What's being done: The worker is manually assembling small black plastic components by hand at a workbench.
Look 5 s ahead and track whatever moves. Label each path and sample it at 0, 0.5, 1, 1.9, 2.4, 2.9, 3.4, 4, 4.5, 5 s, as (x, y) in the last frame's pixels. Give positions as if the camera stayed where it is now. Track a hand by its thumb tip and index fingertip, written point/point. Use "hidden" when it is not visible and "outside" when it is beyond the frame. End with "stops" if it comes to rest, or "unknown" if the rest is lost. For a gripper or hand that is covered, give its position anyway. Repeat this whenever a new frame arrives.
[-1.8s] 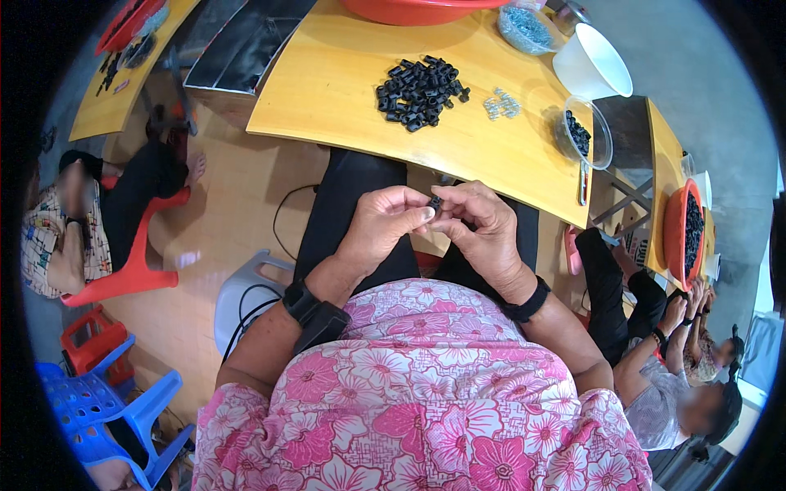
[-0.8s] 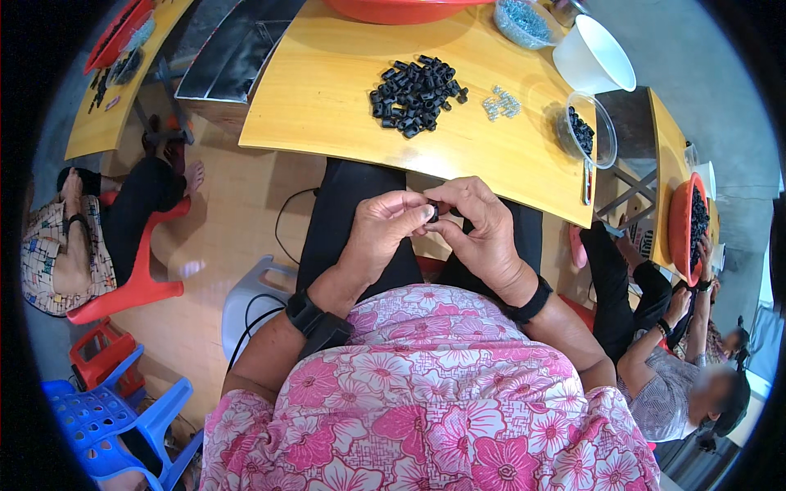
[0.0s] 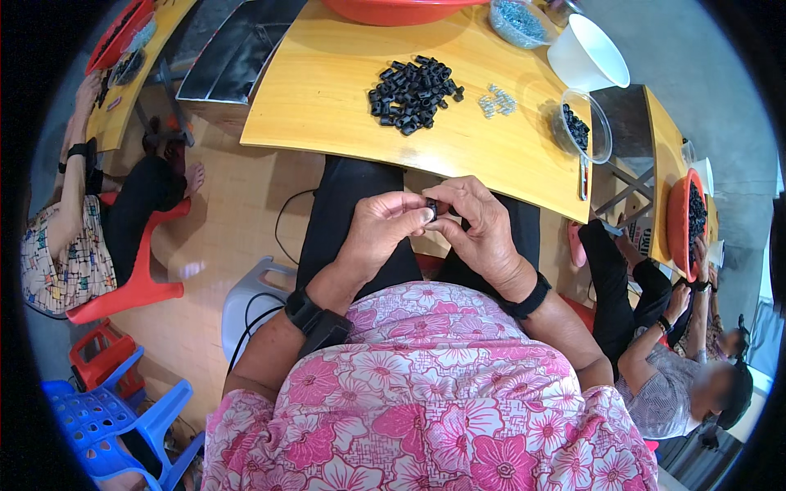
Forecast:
left hand: (426, 210)/(430, 208) (426, 215)/(429, 214) (426, 215)/(430, 216) (426, 219)/(431, 186) (437, 240)/(434, 186) (425, 218)/(430, 207) (427, 221)/(426, 226) (427, 221)/(426, 221) (424, 217)/(426, 218) (428, 220)/(429, 193)

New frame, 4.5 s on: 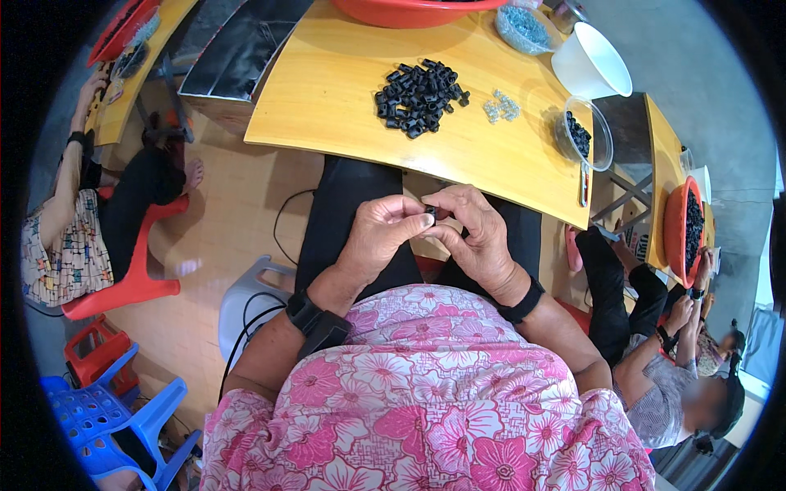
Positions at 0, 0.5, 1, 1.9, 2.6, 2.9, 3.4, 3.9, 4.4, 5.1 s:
black plastic barrel housing: hidden hidden hidden hidden hidden hidden hidden (460, 116) (436, 202) (429, 213)
left hand: (428, 219)/(429, 221) (432, 223)/(433, 197) (433, 231)/(433, 182) (424, 223)/(431, 192) (428, 221)/(436, 192) (429, 221)/(436, 192) (426, 220)/(435, 196) (420, 216)/(427, 190) (428, 217)/(432, 191) (426, 217)/(431, 209)
right hand: (431, 230)/(431, 202) (438, 229)/(436, 198) (431, 222)/(429, 197) (512, 130)/(512, 111) (466, 95)/(463, 89) (459, 93)/(461, 91) (462, 94)/(458, 93) (462, 118)/(463, 105) (440, 211)/(442, 189) (479, 165)/(476, 161)

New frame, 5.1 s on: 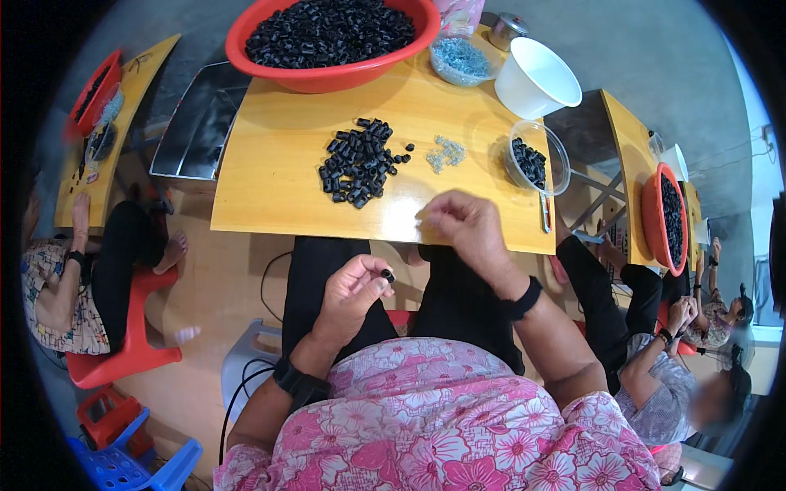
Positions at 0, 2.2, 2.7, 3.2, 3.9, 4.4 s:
right hand: (431, 217)/(428, 214) (451, 170)/(452, 168) (451, 170)/(453, 168) (448, 167)/(451, 167) (457, 169)/(457, 163) (442, 171)/(442, 165)

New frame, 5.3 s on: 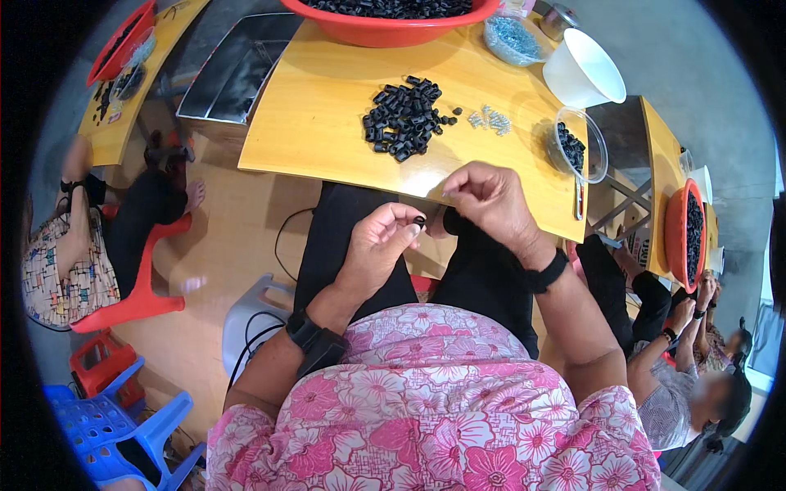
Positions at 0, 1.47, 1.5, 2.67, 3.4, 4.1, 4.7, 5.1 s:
small metal spring: (447, 195) (419, 220) (420, 216) hidden hidden hidden hidden hidden
black plastic plunger insert: hidden hidden hidden hidden (428, 150) (443, 159) (445, 172) (441, 222)
right hand: (456, 197)/(447, 196) (431, 230)/(420, 210) (433, 227)/(422, 205) (442, 217)/(435, 205) (434, 158)/(439, 148) (447, 168)/(448, 159) (453, 175)/(447, 165) (444, 225)/(438, 214)

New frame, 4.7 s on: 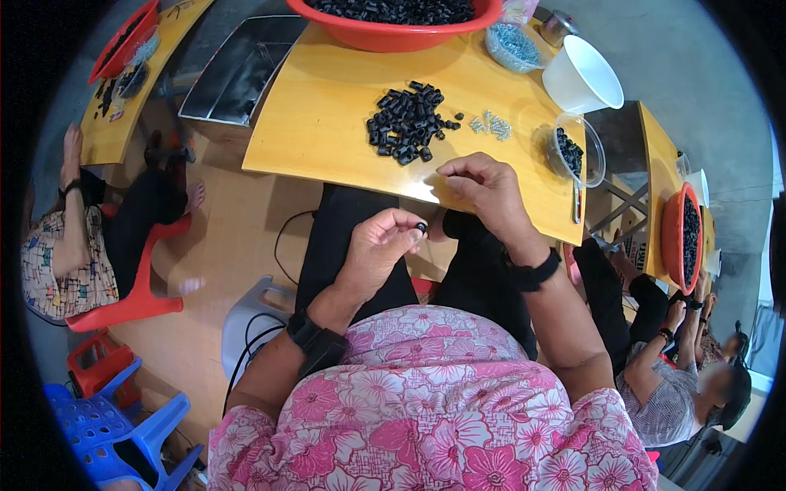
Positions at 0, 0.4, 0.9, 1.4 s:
black plastic plunger insert: (445, 177) (441, 225) (438, 233) (437, 234)
right hand: (452, 180)/(447, 170) (444, 228)/(438, 218) (443, 234)/(436, 225) (442, 238)/(437, 230)

